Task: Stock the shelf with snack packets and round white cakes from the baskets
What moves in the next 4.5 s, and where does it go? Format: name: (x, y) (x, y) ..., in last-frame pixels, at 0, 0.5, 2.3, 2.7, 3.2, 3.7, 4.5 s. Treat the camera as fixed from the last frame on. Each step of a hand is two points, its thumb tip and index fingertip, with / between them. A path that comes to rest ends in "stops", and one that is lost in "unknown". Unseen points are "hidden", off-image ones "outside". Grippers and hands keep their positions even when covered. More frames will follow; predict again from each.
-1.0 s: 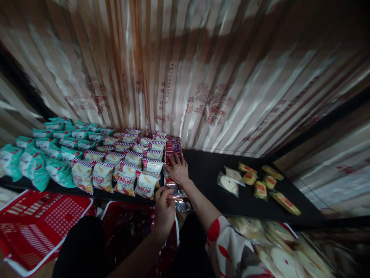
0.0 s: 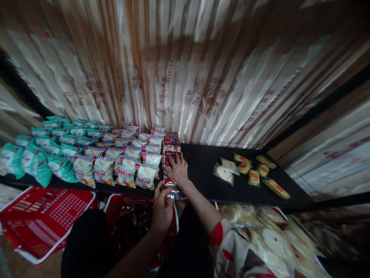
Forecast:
red and silver snack packet: hidden hidden (144, 230) (163, 219) (195, 204) (186, 160) (172, 145)
left hand: (168, 199)/(174, 191) (167, 198)/(173, 190) (142, 238)/(144, 234) (148, 233)/(145, 241) (183, 222)/(184, 227) (183, 188)/(189, 175) (179, 169)/(178, 156)
right hand: (165, 165)/(169, 157) (166, 165)/(169, 158) (153, 222)/(150, 225) (184, 216)/(188, 199) (200, 221)/(199, 214) (191, 165)/(192, 162) (178, 150)/(179, 148)

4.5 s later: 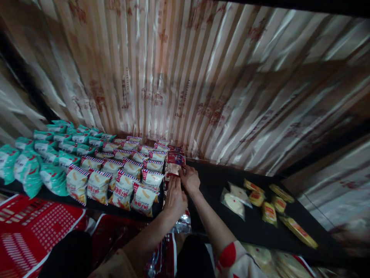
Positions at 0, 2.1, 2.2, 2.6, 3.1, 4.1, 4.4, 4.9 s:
red and silver snack packet: (175, 164) (174, 184) (174, 184) (174, 184) (174, 184) hidden hidden hidden
red and silver snack packet: hidden (122, 265) (122, 263) outside outside (183, 203) (179, 187) (175, 184)
right hand: (182, 170)/(182, 167) outside/(121, 263) outside/(126, 259) outside outside (192, 203)/(195, 194) (187, 187)/(189, 178) (184, 188)/(185, 181)

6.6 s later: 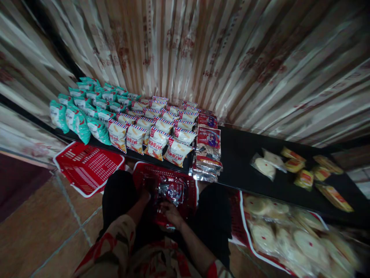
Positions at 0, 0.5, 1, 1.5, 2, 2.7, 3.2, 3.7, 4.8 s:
red and silver snack packet: (162, 197) (162, 195) (171, 200) (192, 203) (230, 173) (216, 120) (210, 117) (208, 116) (206, 116)
right hand: (161, 208)/(158, 207) (164, 200)/(162, 196) (181, 196)/(177, 192) (208, 223)/(200, 214) (250, 188)/(241, 179) (226, 119)/(222, 119) (216, 117)/(212, 119) (212, 117)/(210, 119) (202, 187)/(191, 180)

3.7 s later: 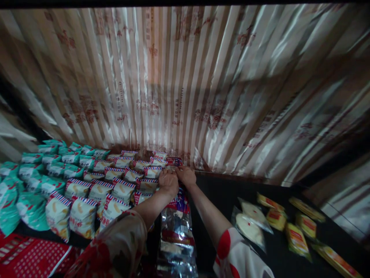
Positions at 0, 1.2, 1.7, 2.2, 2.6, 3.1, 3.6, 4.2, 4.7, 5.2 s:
red and silver snack packet: hidden hidden outside outside outside outside outside outside (196, 257) (190, 207)
left hand: (175, 180)/(174, 174) outside outside unknown
right hand: (177, 169)/(176, 171) outside outside outside outside outside outside outside outside/(206, 262) (196, 217)/(200, 201)

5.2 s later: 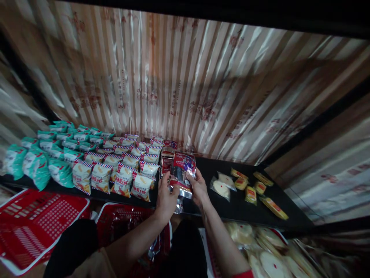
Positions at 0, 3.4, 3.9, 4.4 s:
red and silver snack packet: (182, 173) (169, 174) stops
right hand: (186, 172)/(190, 166) (130, 270)/(125, 273) (135, 264)/(130, 266) (138, 255)/(138, 235)

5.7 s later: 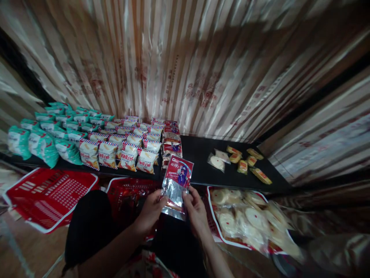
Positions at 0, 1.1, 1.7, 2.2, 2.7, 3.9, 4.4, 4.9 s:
red and silver snack packet: (176, 186) (175, 145) stops
left hand: (170, 196)/(172, 196) (175, 161)/(171, 155) (173, 161)/(170, 154) (174, 170)/(175, 158) (176, 174)/(177, 162) unknown
right hand: (184, 192)/(184, 186) (182, 147)/(185, 142) (174, 145)/(175, 140) (167, 141)/(169, 135) (167, 142)/(169, 135) (144, 224)/(139, 224) (146, 223)/(140, 211) (139, 227)/(135, 220)

